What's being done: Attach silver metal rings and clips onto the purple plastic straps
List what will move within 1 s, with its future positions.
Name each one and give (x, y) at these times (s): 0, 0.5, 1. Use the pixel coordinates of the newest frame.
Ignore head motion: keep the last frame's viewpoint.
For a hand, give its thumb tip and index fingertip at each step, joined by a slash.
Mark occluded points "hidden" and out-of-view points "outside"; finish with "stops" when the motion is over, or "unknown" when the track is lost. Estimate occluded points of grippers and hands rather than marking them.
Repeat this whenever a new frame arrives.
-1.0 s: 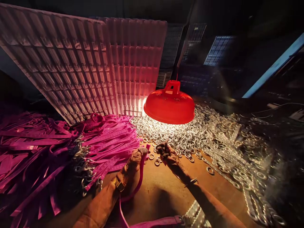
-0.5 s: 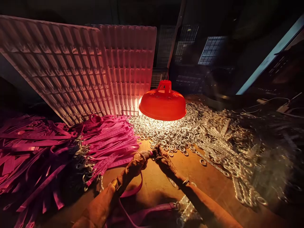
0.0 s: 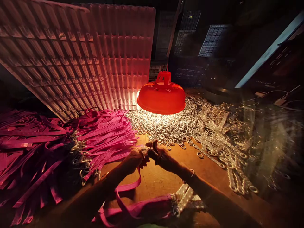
purple plastic strap: (128, 187) (131, 222) outside
silver metal ring: (150, 149) (159, 207) hidden
left hand: (153, 150)/(150, 157) (160, 199)/(150, 213) (162, 209)/(155, 223)
right hand: (148, 152)/(148, 152) (159, 211)/(153, 191) unknown

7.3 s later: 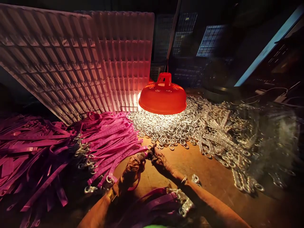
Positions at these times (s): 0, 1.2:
purple plastic strap: (135, 184) (116, 204)
left hand: (144, 156)/(144, 159) (158, 213)/outside

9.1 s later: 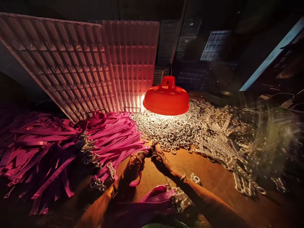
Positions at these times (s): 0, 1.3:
purple plastic strap: (137, 182) (115, 205)
left hand: (147, 153)/(143, 160) (158, 216)/outside
right hand: (150, 153)/(148, 153) (165, 227)/(158, 220)

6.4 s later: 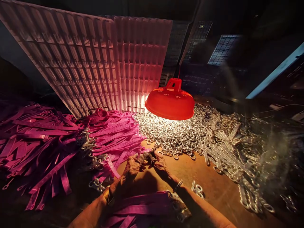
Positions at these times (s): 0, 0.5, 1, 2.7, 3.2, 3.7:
purple plastic strap: hidden (115, 172) (115, 174) (116, 169) (114, 175) outside
silver metal ring: (150, 156) (151, 162) (147, 162) (149, 150) (146, 159) (150, 210)
right hand: (148, 158)/(146, 155) (153, 160)/(149, 159) (152, 160)/(147, 160) (146, 153)/(147, 150) (146, 157)/(149, 158) (155, 222)/(148, 195)

